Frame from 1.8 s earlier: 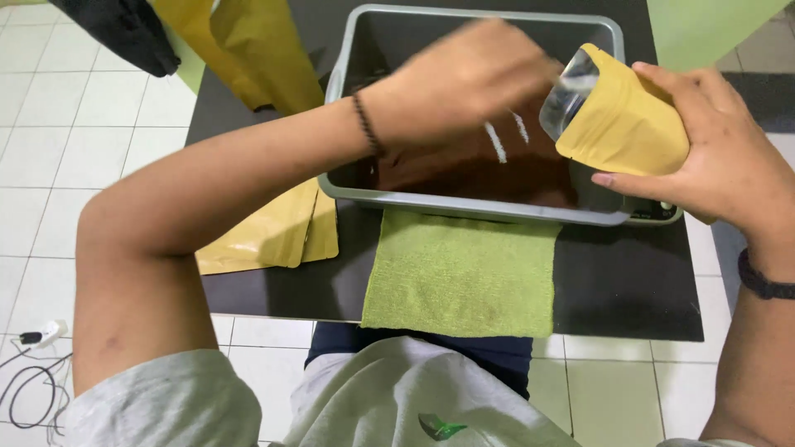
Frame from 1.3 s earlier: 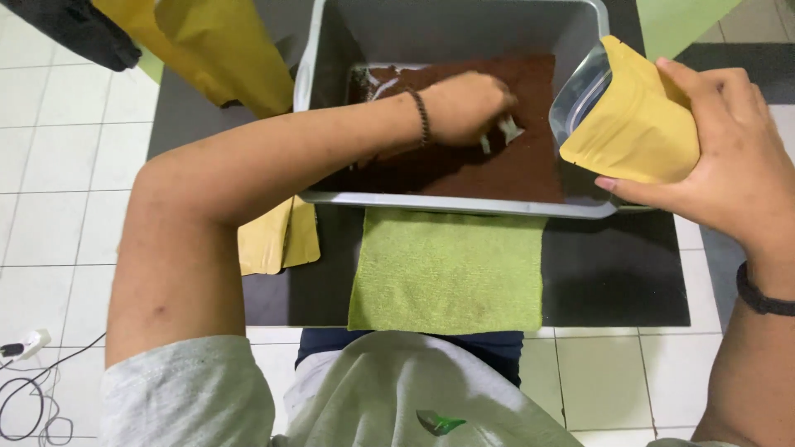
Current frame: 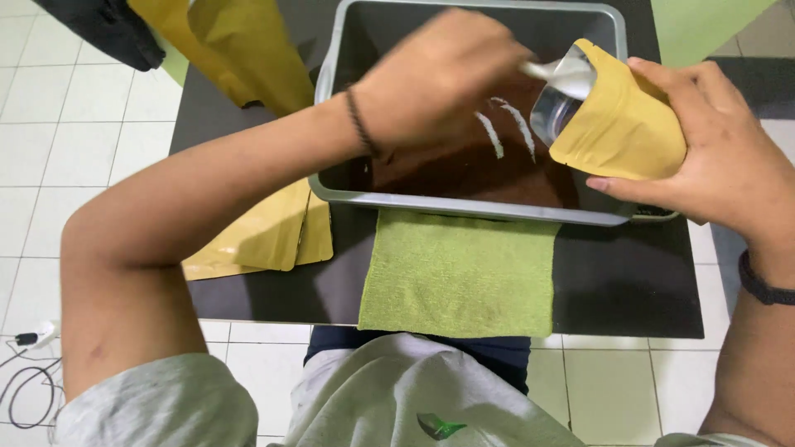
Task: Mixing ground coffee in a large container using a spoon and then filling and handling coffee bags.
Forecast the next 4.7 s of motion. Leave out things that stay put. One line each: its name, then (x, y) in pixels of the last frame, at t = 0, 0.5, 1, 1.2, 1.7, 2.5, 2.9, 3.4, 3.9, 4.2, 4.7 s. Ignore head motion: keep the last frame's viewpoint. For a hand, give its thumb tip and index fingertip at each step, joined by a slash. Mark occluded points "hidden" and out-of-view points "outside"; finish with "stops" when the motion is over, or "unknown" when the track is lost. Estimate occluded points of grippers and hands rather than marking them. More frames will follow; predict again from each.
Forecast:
white plastic spoon: (542, 71) (508, 148) (485, 158) (452, 116) (547, 83) (526, 156) (482, 140) (463, 139) (446, 139) (487, 175) (458, 107)
yellow foil-lined coffee pouch: (612, 117) (643, 124) (627, 130) (618, 128) (611, 107) (651, 135) (632, 132) (615, 121) (627, 122) (625, 129) (616, 130)
left hand: (509, 78)/(518, 64) (496, 145)/(501, 153) (477, 146)/(481, 158) (448, 104)/(444, 122) (510, 76)/(528, 74) (514, 138)/(523, 152) (477, 126)/(478, 140) (541, 102)/(547, 98) (423, 127)/(448, 137) (481, 164)/(482, 175) (450, 94)/(444, 116)
right hand: (603, 189)/(635, 62) (621, 192)/(677, 71) (614, 200)/(652, 78) (608, 196)/(638, 79) (599, 175)/(632, 55) (630, 200)/(680, 78) (619, 199)/(654, 83) (601, 190)/(624, 70) (613, 187)/(647, 69) (611, 197)/(644, 78) (604, 198)/(631, 77)

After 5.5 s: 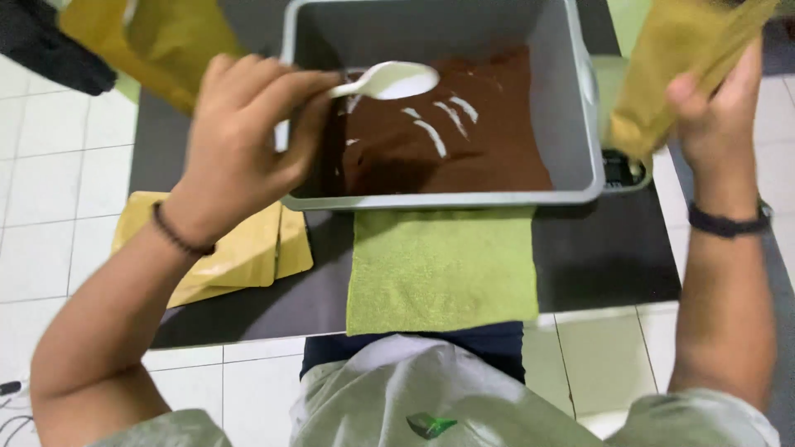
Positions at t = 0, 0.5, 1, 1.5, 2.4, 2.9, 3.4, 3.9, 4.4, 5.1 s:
white plastic spoon: (360, 87) (304, 158) (300, 159) (302, 153) (302, 155) (299, 156) (301, 156) (304, 160) (307, 159) (294, 171)
yellow foil-lined coffee pouch: (677, 68) (646, 63) (662, 63) (689, 205) (660, 238) (660, 238) (685, 190) (646, 83) (653, 74) (653, 74)
left hand: (324, 89)/(331, 82) (278, 166)/(287, 164) (274, 168)/(285, 168) (275, 161)/(284, 159) (275, 163)/(285, 162) (274, 165)/(283, 160) (275, 163)/(286, 160) (279, 168)/(289, 164) (280, 168)/(290, 163) (286, 176)/(273, 179)
right hand: (677, 81)/outside (665, 31)/(709, 2) (627, 81)/(704, 35) (664, 220)/(712, 192) (650, 185)/(630, 166) (636, 233)/(669, 176) (680, 195)/(716, 172) (609, 84)/(690, 46) (687, 94)/(746, 64) (745, 90)/(751, 53)

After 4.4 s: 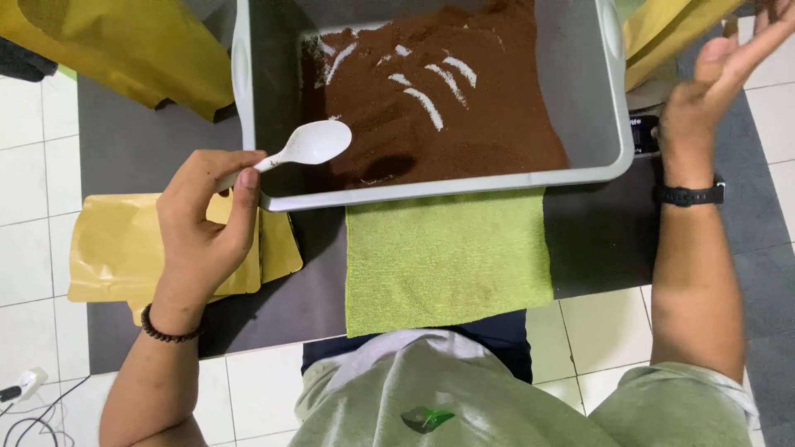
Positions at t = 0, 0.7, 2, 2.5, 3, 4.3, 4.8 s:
white plastic spoon: (281, 156) (268, 171) (321, 90) (406, 115) (428, 111) hidden (296, 81)
yellow foil-lined coffee pouch: (671, 31) (671, 31) (671, 31) (671, 31) outside (691, 11) (689, 26)
left hand: (249, 171)/(261, 163) (259, 178)/(243, 183) (277, 81)/(268, 101) (368, 112)/(354, 124) (401, 102)/(402, 126) unknown
right hand: (720, 43)/outside (794, 34)/outside outside (666, 28)/outside (651, 28)/outside (659, 56)/outside (668, 64)/outside

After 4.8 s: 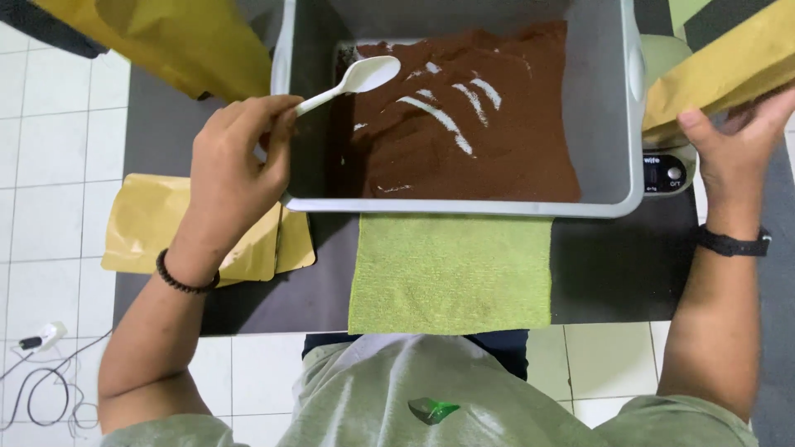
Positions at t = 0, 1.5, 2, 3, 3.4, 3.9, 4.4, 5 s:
white plastic spoon: (333, 93) (363, 89) (443, 132) (598, 19) (328, 58) (299, 130) (329, 104) (351, 99)
yellow foil-lined coffee pouch: (720, 75) (706, 78) (723, 59) (673, 72) (726, 69) (715, 87) stops
left hand: (288, 116)/(298, 108) (318, 105)/(320, 114) (419, 119)/(412, 140) (507, 5)/(511, 25) (280, 87)/(283, 90) (264, 148)/(271, 135) (294, 106)/(295, 112) (315, 98)/(319, 103)
right hand: (695, 109)/(778, 52) (755, 107)/(751, 68) (709, 63)/(785, 39) (640, 141)/(704, 33) (693, 75)/(794, 32) outside outside (744, 123)/(758, 69)

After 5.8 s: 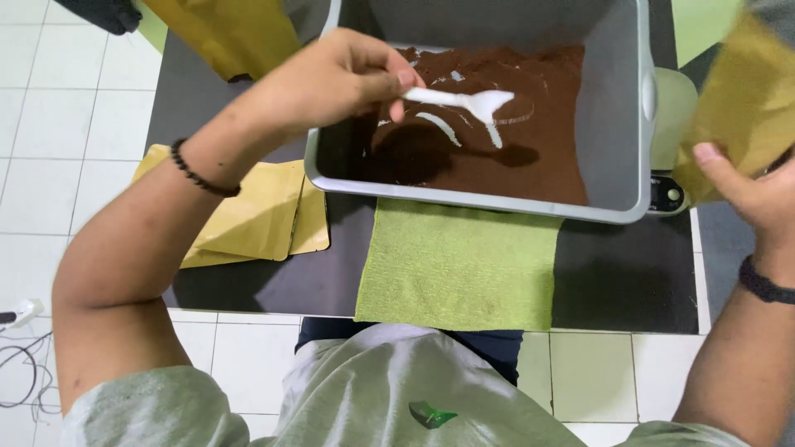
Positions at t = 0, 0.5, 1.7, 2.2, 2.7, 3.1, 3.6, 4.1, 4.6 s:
white plastic spoon: (457, 101) outside (342, 168) (330, 160) stops
yellow foil-lined coffee pouch: (740, 106) (697, 86) (726, 118) (738, 173) (747, 218) (551, 190) (535, 179) (520, 211) (514, 221)
left hand: (416, 84)/(417, 103) outside/(581, 1) (334, 158)/(305, 153) (274, 165)/(241, 154) (429, 343)/(420, 286) (433, 262)/(433, 252) (417, 248)/(422, 247) (420, 258)/(426, 259) (425, 269)/(424, 270)
right hand: (701, 145)/(745, 98) (660, 157)/(722, 59) outside unknown

